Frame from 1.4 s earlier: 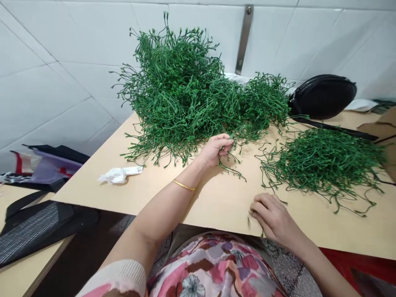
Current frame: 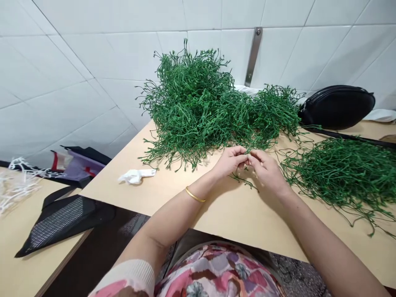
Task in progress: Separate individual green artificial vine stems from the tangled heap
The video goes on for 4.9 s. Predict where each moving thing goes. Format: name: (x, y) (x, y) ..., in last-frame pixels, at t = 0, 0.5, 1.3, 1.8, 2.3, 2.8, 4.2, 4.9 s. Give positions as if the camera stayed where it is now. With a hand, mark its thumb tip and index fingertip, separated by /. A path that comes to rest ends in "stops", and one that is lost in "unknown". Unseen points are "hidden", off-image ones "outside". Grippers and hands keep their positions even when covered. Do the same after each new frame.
green artificial vine stem: (240, 177) (239, 184) (232, 185) (239, 181) (238, 182) (236, 184) (238, 179) (240, 182)
right hand: (249, 156)/(246, 160) (250, 158)/(253, 166) (274, 168)/(275, 180) (256, 159)/(258, 161) (245, 167)/(244, 164) (250, 160)/(249, 163) (252, 158)/(255, 162) (249, 163)/(253, 158)

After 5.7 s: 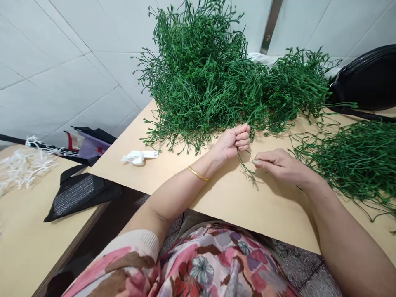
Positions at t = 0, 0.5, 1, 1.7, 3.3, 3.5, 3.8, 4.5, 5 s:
green artificial vine stem: (243, 164) (242, 157) (247, 165) (248, 173) (250, 171) (258, 161) (249, 170) (246, 177) (240, 172)
left hand: (250, 125)/(249, 132) (243, 122)/(244, 129) (262, 139)/(261, 142) (265, 151)/(261, 151) (257, 147)/(257, 146) (259, 141)/(256, 141) (261, 144)/(257, 142) (256, 147)/(253, 146) (254, 136)/(251, 138)
right hand: (256, 161)/(265, 172) (263, 151)/(265, 151) (269, 142)/(266, 149) (269, 140)/(265, 140) unknown

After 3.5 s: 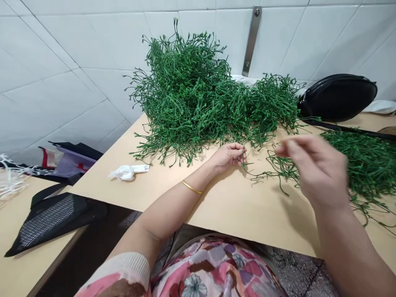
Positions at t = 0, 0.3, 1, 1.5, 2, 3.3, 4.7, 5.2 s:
green artificial vine stem: (246, 169) (239, 178) (237, 185) (231, 181) (231, 183) (226, 182) (234, 186) (237, 187)
left hand: (246, 151)/(244, 151) (248, 153)/(244, 152) (244, 157)/(241, 155) (241, 146)/(239, 148) (244, 150)/(238, 151) (244, 152)/(238, 153) (248, 151)/(242, 160) (246, 152)/(243, 159)
right hand: (275, 147)/(269, 153) (250, 142)/(249, 150) (268, 140)/(264, 143) (249, 154)/(246, 156) (247, 155)/(247, 159) (248, 156)/(245, 155) (244, 157)/(243, 158) (246, 159)/(246, 164)

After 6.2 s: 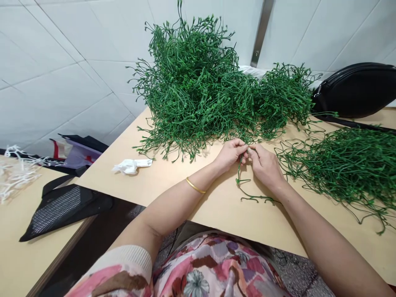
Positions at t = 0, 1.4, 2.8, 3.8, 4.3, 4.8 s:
green artificial vine stem: (239, 181) (229, 179) (232, 192) (229, 176) (228, 178) (230, 182)
left hand: (249, 146)/(245, 149) (251, 153)/(250, 151) (252, 160)/(249, 156) (242, 152)/(244, 154) (245, 151)/(244, 153) (248, 156)/(248, 158)
right hand: (251, 151)/(246, 153) (262, 145)/(257, 145) (253, 157)/(250, 158) (246, 173)/(256, 181) (250, 155)/(250, 150) (253, 153)/(251, 158)

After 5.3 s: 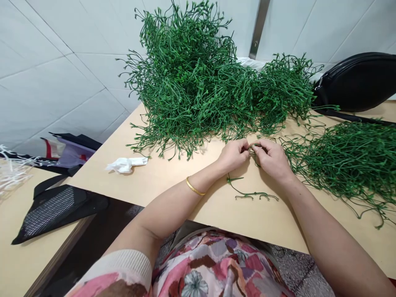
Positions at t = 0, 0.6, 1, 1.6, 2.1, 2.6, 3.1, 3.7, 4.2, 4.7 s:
green artificial vine stem: (230, 180) (231, 180) (233, 184) (226, 174) (226, 178) (227, 181) (230, 184) (221, 179) (229, 172) (229, 167)
left hand: (247, 153)/(248, 154) (244, 152)/(244, 153) (249, 156)/(248, 154) (241, 142)/(238, 142) (250, 150)/(246, 152) (249, 154)/(250, 155) (248, 156)/(248, 155) (256, 162)/(248, 161) (243, 137)/(244, 138) (236, 128)/(237, 130)
right hand: (254, 147)/(250, 151) (250, 153)/(256, 161) (249, 161)/(252, 169) (282, 141)/(291, 153) (250, 150)/(248, 156) (253, 151)/(255, 159) (251, 151)/(257, 160) (255, 154)/(260, 165) (263, 140)/(262, 148) (266, 143)/(264, 144)

